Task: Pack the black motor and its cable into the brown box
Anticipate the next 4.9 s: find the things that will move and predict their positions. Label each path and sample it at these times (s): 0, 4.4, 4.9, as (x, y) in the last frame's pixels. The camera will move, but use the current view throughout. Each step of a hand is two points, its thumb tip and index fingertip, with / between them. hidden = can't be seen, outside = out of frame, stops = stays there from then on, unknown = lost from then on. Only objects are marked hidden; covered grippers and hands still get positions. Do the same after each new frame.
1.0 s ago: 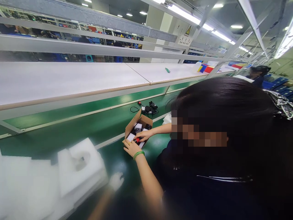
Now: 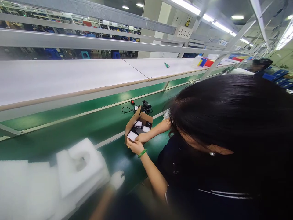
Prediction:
left hand: (124, 176)/(124, 173) (127, 170)/(128, 167) (125, 170)/(126, 168)
right hand: (134, 140)/(127, 139) (133, 133)/(131, 133) unknown

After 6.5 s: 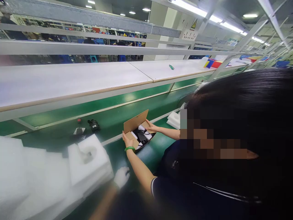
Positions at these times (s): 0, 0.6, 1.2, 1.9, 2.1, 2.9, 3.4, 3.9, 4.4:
brown cardboard box: (139, 133) (140, 134) (135, 132) (133, 132) (132, 133) (129, 133) (131, 131) (132, 132) (134, 133)
left hand: (128, 174)/(129, 170) (125, 172)/(126, 169) (120, 169)/(121, 168) (119, 169)/(120, 168) (117, 171)/(118, 169) (114, 171)/(115, 169) (118, 168)/(119, 167) (118, 170)/(119, 168) (120, 173)/(121, 171)

